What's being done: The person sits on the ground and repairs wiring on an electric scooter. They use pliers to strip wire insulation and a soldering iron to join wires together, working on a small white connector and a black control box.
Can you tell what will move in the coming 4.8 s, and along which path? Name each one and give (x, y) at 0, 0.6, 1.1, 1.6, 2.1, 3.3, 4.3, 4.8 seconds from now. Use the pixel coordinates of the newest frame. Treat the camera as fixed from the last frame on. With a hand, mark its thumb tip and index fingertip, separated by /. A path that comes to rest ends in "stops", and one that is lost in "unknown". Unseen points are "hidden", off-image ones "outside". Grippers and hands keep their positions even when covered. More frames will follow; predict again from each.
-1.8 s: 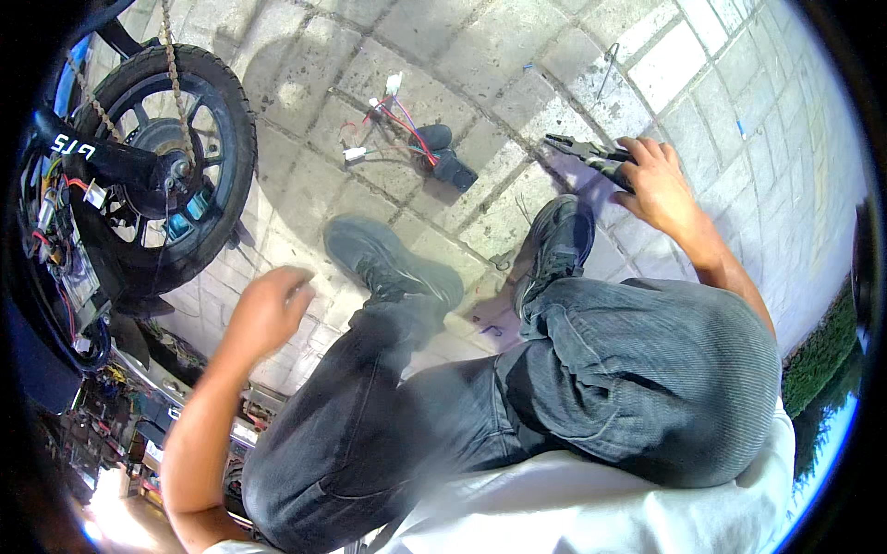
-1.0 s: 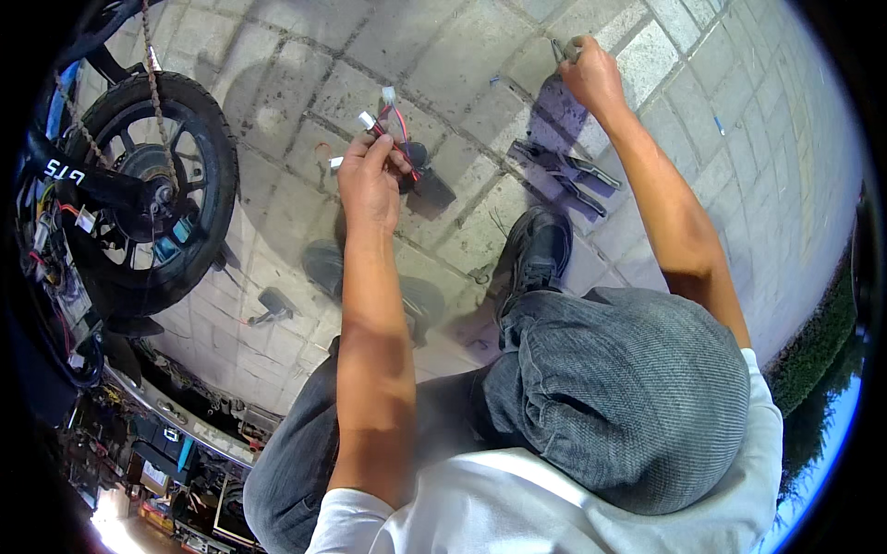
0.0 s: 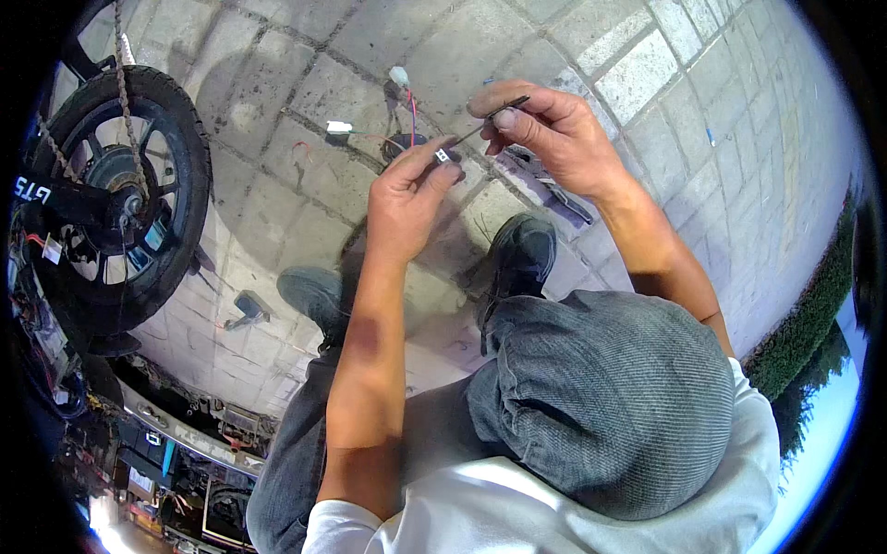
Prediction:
thin metal pick tool: (492, 119) (504, 142) (504, 139) (491, 114) (482, 148) (470, 163) (486, 136) (476, 144)
small white connector housing: (442, 157) (443, 161) (445, 163) (415, 156) (438, 162) stops
left hand: (455, 167)/(450, 141) (451, 178)/(446, 147) (453, 179)/(450, 145) (424, 165)/(427, 139) (439, 175)/(442, 141) (439, 178)/(439, 161) (444, 176)/(438, 154) (448, 177)/(440, 156)
right hand: (503, 111)/(483, 112) (489, 147)/(494, 127) (480, 153)/(491, 126) (475, 135)/(474, 118) (461, 164)/(466, 142) (462, 168)/(462, 158) (461, 155)/(469, 141) (457, 161)/(463, 147)

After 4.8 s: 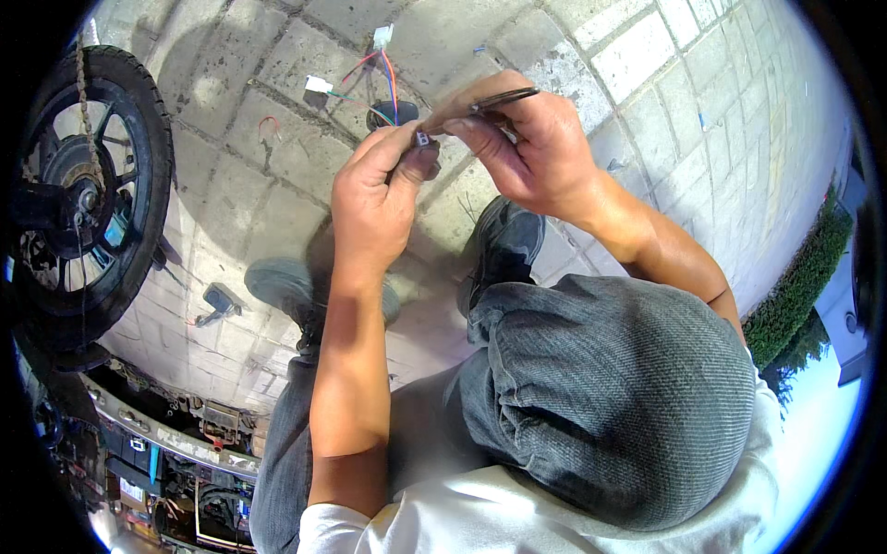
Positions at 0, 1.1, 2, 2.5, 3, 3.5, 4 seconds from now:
pliers with taped black handles: hidden (539, 149) (539, 149) (539, 149) (540, 147) (517, 142) (501, 126)
thin metal pick tool: (485, 105) (578, 15) (501, 70) (511, 83) stops
black control box with wiring harness: (394, 114) (397, 128) (407, 128) (406, 123) (409, 128) (408, 111) (407, 129)
small white connector housing: (423, 138) (384, 139) (466, 95) (506, 77) stops
left hand: (435, 151)/(425, 127) (395, 145)/(397, 138) (418, 148)/(418, 149) (410, 132)/(414, 128) (402, 126)/(392, 121) (420, 128)/(420, 116) (360, 104)/(359, 98)
right hand: (449, 131)/(457, 114) (555, 12)/(535, 10) (507, 42)/(503, 58) (501, 107)/(507, 87) (557, 185)/(566, 161) (517, 193)/(519, 186) (502, 173)/(514, 178)

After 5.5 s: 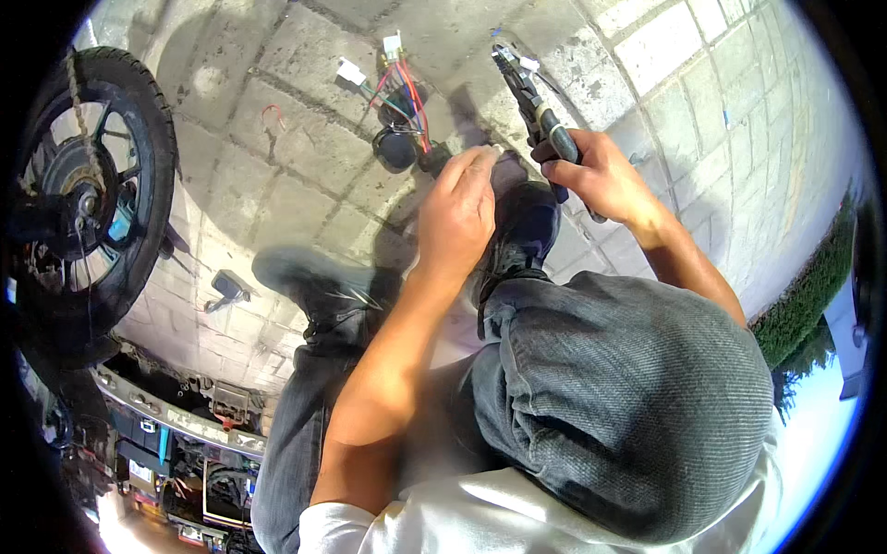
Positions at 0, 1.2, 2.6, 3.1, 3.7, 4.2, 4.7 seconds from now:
pliers with taped black handles: (541, 116) (537, 87) (503, 109) (503, 122) (482, 124) (476, 120) (499, 135)
black control box with wiring harness: (414, 123) (418, 121) (423, 142) (424, 131) (438, 136) (440, 126) (425, 142)
left hand: (486, 177)/(493, 152) (392, 99)/(373, 84) (415, 103)/(409, 89) (411, 92)/(410, 85) (430, 114)/(423, 105) (433, 110)/(423, 121) (433, 112)/(440, 120)
right hand: (552, 170)/(550, 166) (536, 146)/(529, 133) (556, 150)/(553, 124) (522, 173)/(542, 164) (501, 188)/(494, 180) (504, 176)/(508, 157) (527, 187)/(509, 188)

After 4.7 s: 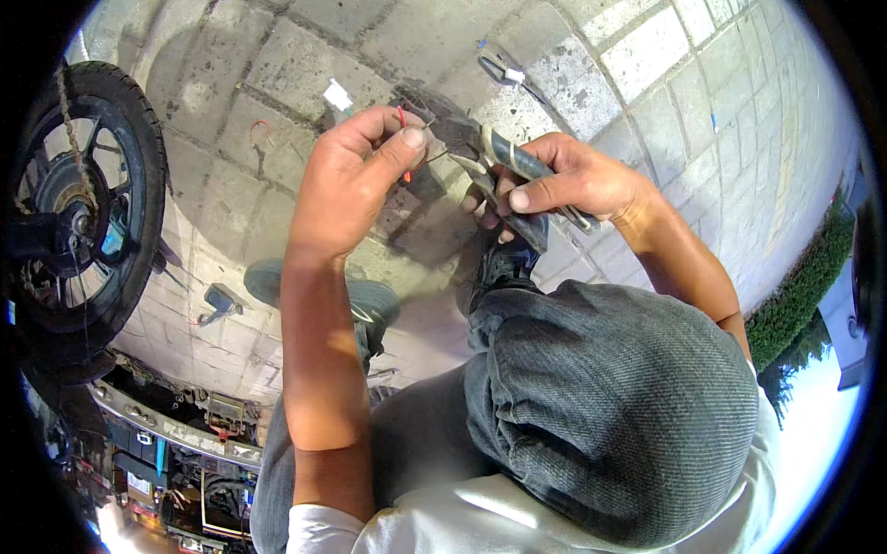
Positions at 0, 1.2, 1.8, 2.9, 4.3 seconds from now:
pliers with taped black handles: (485, 152) (462, 131) (473, 141) (575, 70) (575, 70)
black control box with wiring harness: (412, 161) (426, 152) (418, 165) (402, 140) (416, 166)
left hand: (419, 130)/(426, 138) (418, 130)/(417, 138) (416, 133)/(422, 139) (359, 123)/(355, 116) (417, 172)/(417, 139)
right hand: (512, 203)/(495, 203) (502, 176)/(498, 144) (508, 206)/(515, 191) (421, 92)/(416, 94) (428, 166)/(424, 168)

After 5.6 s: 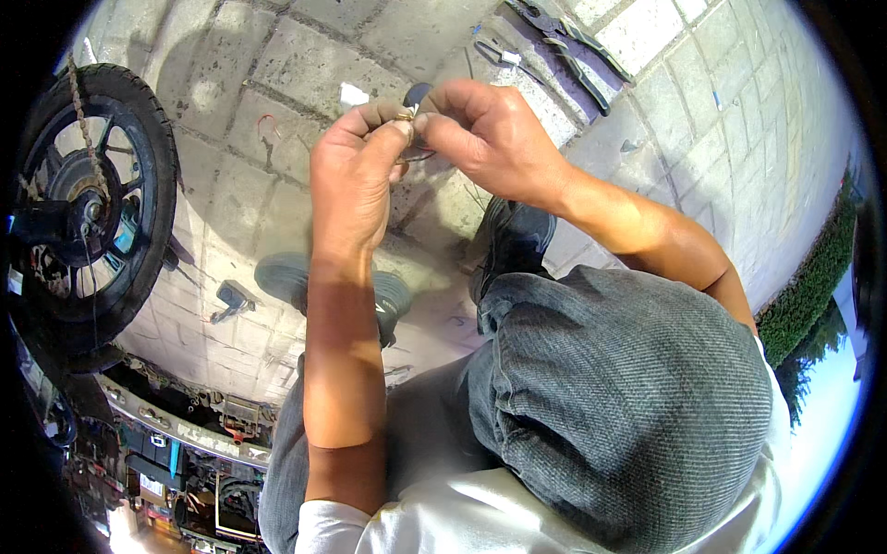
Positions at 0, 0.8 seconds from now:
left hand: (402, 121)/(403, 111) (416, 146)/(405, 141)

